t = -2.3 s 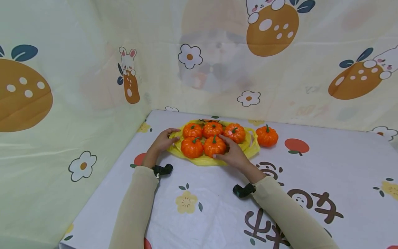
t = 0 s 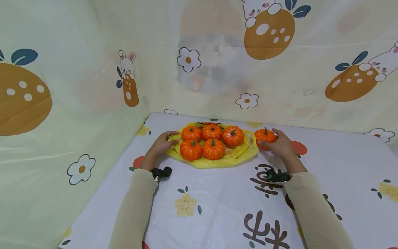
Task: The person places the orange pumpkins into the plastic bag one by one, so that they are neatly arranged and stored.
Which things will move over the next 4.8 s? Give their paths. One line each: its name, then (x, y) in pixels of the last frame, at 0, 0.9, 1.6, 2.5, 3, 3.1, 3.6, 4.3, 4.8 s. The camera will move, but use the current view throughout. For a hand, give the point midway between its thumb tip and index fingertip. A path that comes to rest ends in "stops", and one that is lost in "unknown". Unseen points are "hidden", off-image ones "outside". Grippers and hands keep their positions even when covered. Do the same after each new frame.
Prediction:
small orange pumpkin: (265, 138) (265, 138) (265, 138) (266, 132) (259, 131) (256, 132) (247, 139) (240, 149) (239, 152)
right hand: (271, 135) (272, 136) (271, 135) (273, 127) (265, 127) (262, 129) (253, 136) (247, 147) (245, 150)

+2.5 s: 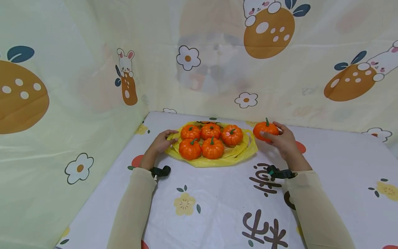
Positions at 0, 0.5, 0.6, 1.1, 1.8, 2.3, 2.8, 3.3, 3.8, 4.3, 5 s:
small orange pumpkin: (266, 131) (258, 130) (255, 131) (246, 138) (239, 148) (238, 151) stops
right hand: (272, 127) (264, 126) (261, 128) (252, 136) (246, 146) (244, 149) (242, 150) (241, 150) (241, 150) (241, 150) (257, 146)

